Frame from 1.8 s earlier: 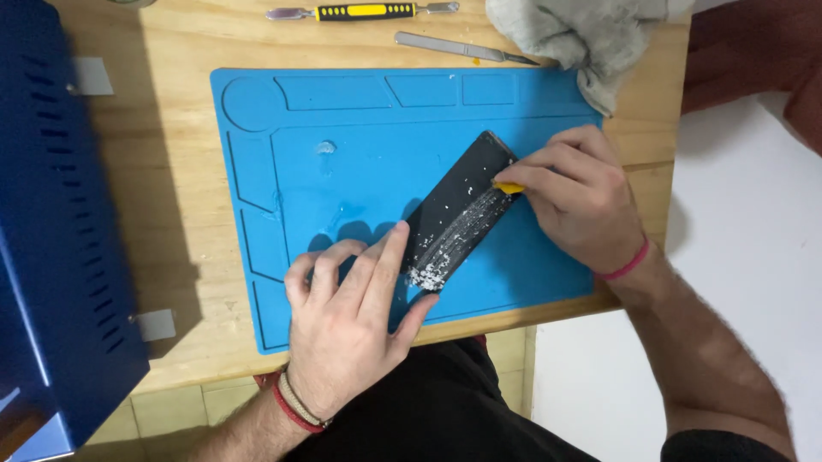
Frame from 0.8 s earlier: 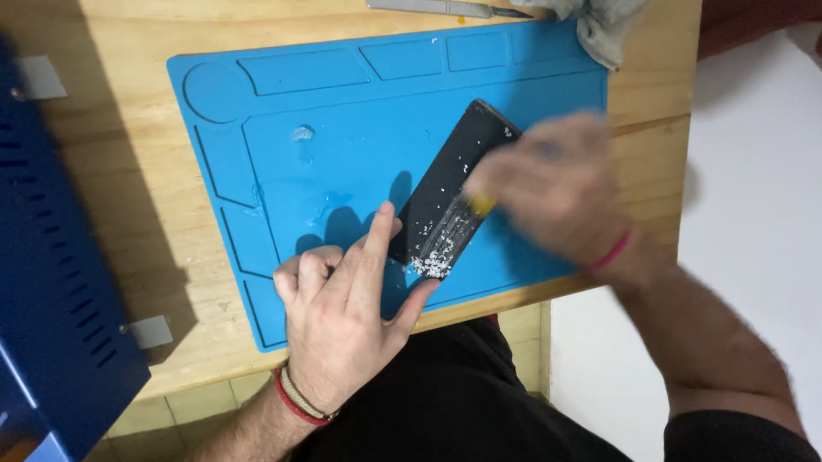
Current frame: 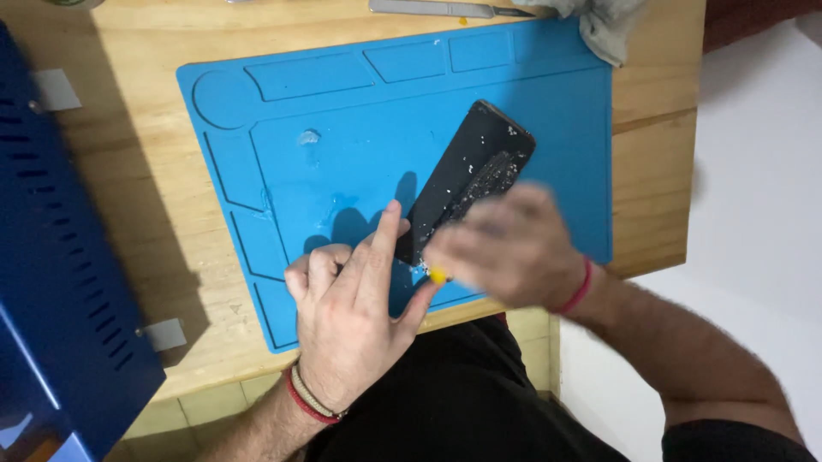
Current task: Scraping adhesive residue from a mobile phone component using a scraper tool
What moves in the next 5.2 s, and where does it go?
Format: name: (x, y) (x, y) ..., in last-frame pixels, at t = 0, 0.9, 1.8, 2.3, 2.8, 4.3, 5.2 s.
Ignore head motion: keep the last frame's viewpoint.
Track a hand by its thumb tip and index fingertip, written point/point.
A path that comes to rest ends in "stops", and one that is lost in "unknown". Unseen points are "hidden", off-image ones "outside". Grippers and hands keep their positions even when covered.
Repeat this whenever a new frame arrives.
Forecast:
yellow scraper tool: (439, 273) (493, 190) (476, 219) (471, 260) (484, 281) (485, 271) (503, 158)
left hand: (440, 280)/(390, 207) (448, 277)/(390, 205) (446, 282)/(392, 211) (474, 308)/(456, 255) (453, 288)/(464, 271) (470, 282)/(424, 289) (447, 277)/(406, 212)
right hand: (438, 263)/(431, 255) (504, 156)/(490, 171) (462, 209)/(462, 216) (461, 301)/(466, 242) (490, 273)/(492, 258) (483, 264)/(482, 262) (524, 120)/(494, 139)

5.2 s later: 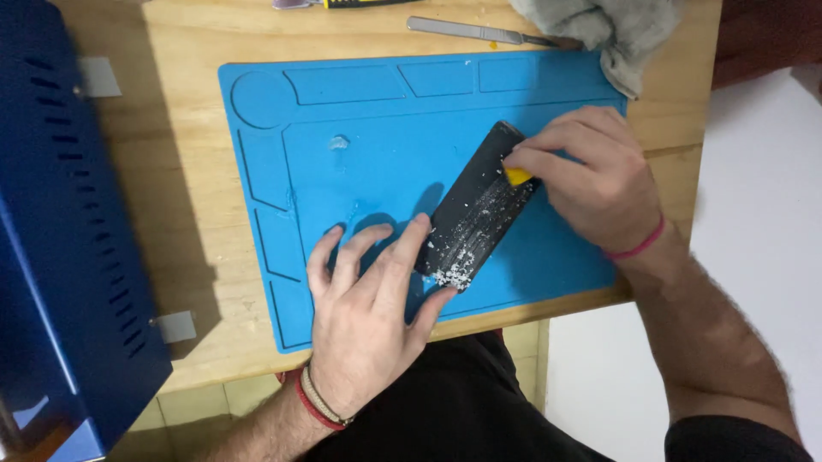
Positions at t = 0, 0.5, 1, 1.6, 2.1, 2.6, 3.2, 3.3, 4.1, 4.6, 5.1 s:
black phone screen panel: (478, 208) (480, 205) (481, 201) (483, 200) (483, 201) (480, 210) (486, 191) (479, 193) (478, 220) (485, 207) (484, 205)
yellow scraper tool: (518, 175) (514, 187) (456, 256) (460, 249) (435, 285) (493, 185) (425, 279) (441, 251) (468, 199) (507, 176) (467, 247)
left hand: (456, 285)/(422, 219) (462, 286)/(403, 208) (462, 288)/(398, 210) (463, 288)/(397, 208) (459, 290)/(394, 210) (463, 290)/(396, 214) (458, 286)/(385, 225) (458, 286)/(385, 224) (465, 289)/(387, 218) (458, 284)/(402, 223) (458, 284)/(403, 219)
right hand: (541, 140)/(509, 155) (530, 153)/(508, 175) (483, 271)/(455, 239) (475, 219)/(461, 226) (441, 278)/(430, 260) (509, 163)/(496, 164) (450, 225)/(467, 227) (454, 243)/(444, 217) (462, 171)/(455, 180) (512, 144)/(504, 158) (485, 230)/(467, 238)

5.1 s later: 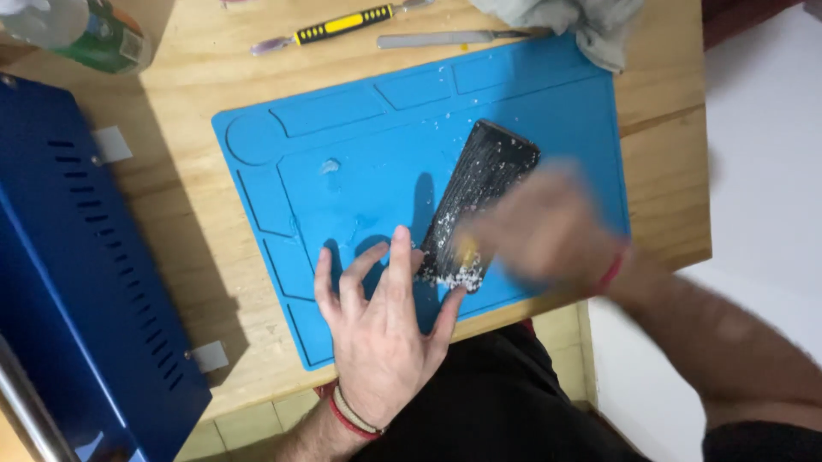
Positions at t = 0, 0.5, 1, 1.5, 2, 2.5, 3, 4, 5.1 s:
yellow scraper tool: (466, 246) (463, 285) (468, 284) (473, 294) (510, 249) (527, 223) (554, 208) (524, 160) (477, 160)
left hand: (465, 284)/(398, 229) (463, 288)/(395, 228) (465, 287)/(394, 229) (463, 287)/(395, 229) (468, 296)/(461, 241) stops
right hand: (480, 228)/(466, 238) (468, 273)/(457, 266) (473, 278)/(458, 265) (473, 293)/(466, 285) (533, 239)/(519, 225) (544, 199)/(523, 203) (542, 185)/(536, 188) (533, 122)/(514, 148) (484, 131)/(471, 154)

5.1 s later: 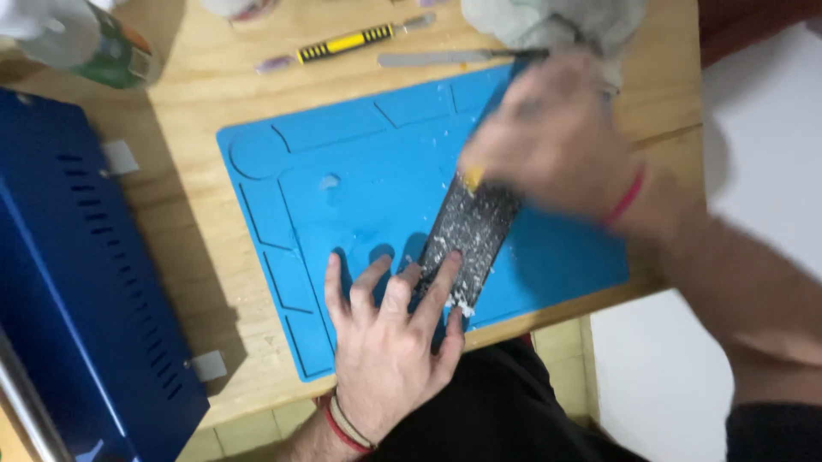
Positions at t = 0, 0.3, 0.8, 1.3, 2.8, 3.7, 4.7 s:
black phone screen panel: (470, 227) (467, 228) (463, 229) (461, 234) (447, 256) (463, 256) (470, 265)
yellow scraper tool: (473, 176) (457, 198) (462, 202) (444, 233) (402, 250) (521, 227) (411, 249)
left hand: (460, 311)/(456, 254) (461, 308)/(443, 262) (463, 336)/(434, 298) (464, 336)/(435, 297) (512, 302)/(530, 256) (474, 318)/(479, 292) (515, 315)/(534, 277)
right hand: (478, 148)/(466, 170) (461, 177)/(446, 189) (447, 175)/(455, 182) (444, 216)/(435, 217) (381, 233)/(393, 232) (540, 204)/(509, 222) (407, 230)/(415, 238)

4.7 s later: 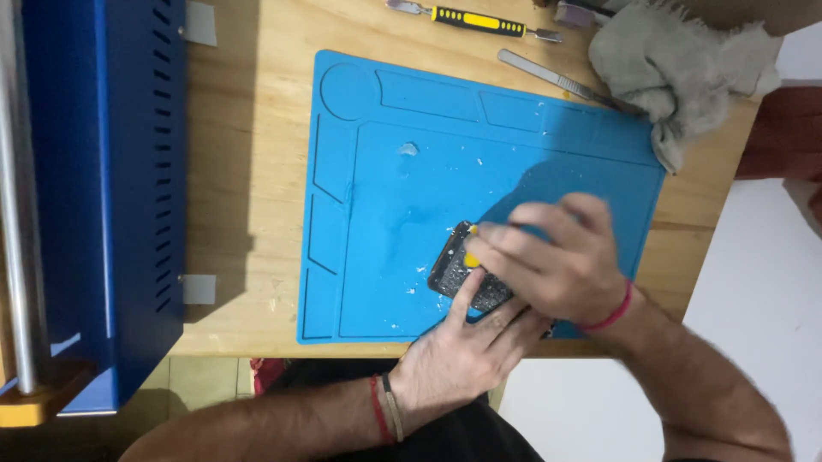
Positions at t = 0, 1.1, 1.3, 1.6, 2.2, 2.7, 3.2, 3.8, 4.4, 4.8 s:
black phone screen panel: (491, 285) (490, 285) (503, 281) (507, 286) (507, 292) (478, 254) (498, 283) (490, 281) (456, 253) (492, 275)
yellow scraper tool: (473, 253) (473, 257) (522, 224) (539, 223) (506, 278) (458, 298) (477, 249) (472, 260) (453, 319) (471, 252)
left hand: (521, 346)/(552, 317) (519, 350)/(550, 320) (526, 369)/(557, 340) (483, 371)/(406, 309) (499, 394)/(445, 341) (484, 387)/(456, 341) (477, 376)/(467, 358) (535, 339)/(564, 308) (502, 336)/(509, 324) (524, 333)/(548, 290)
right hand: (480, 234)/(476, 243) (471, 228)/(471, 244) (532, 188)/(506, 206) (547, 190)/(521, 209) (517, 251)/(488, 263) (464, 281)/(447, 280) (476, 223)/(462, 228) (471, 236)/(458, 241) (446, 288)/(441, 298) (468, 232)/(459, 234)

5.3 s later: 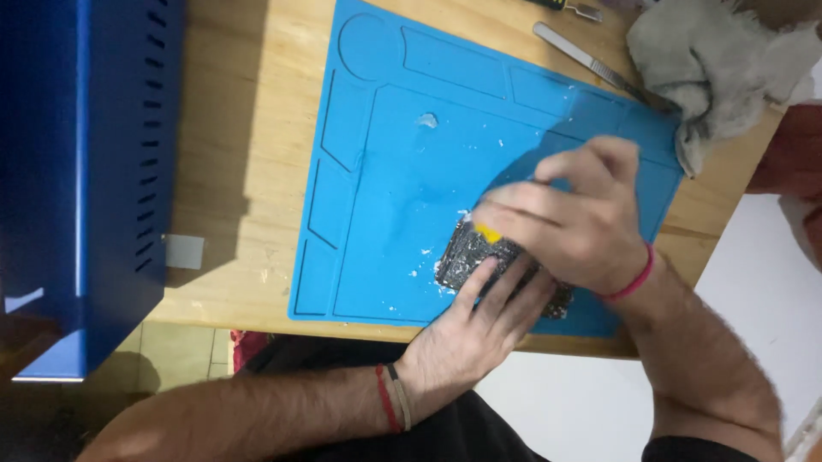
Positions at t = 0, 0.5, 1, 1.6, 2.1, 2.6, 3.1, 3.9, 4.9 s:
black phone screen panel: (501, 263) (503, 266) (490, 274) (477, 238) (475, 239) (476, 240) (480, 244) (528, 271) (566, 252)
yellow scraper tool: (488, 231) (489, 238) (479, 256) (463, 299) (458, 310) (471, 304) (518, 297) (587, 288) hidden
left hand: (523, 326)/(555, 286) (526, 324)/(559, 283) (518, 330)/(552, 294) (507, 327)/(517, 311) (501, 333)/(517, 307) (506, 329)/(509, 333) (495, 329)/(503, 309) (487, 375)/(516, 250) (496, 311)/(476, 214)
right hand: (491, 203)/(475, 207) (491, 211)/(473, 214) (482, 235)/(468, 235) (470, 276)/(455, 275) (460, 295)/(441, 284) (480, 290)/(457, 281) (471, 300)/(453, 292) (581, 280)/(572, 277) (477, 292)/(478, 255)

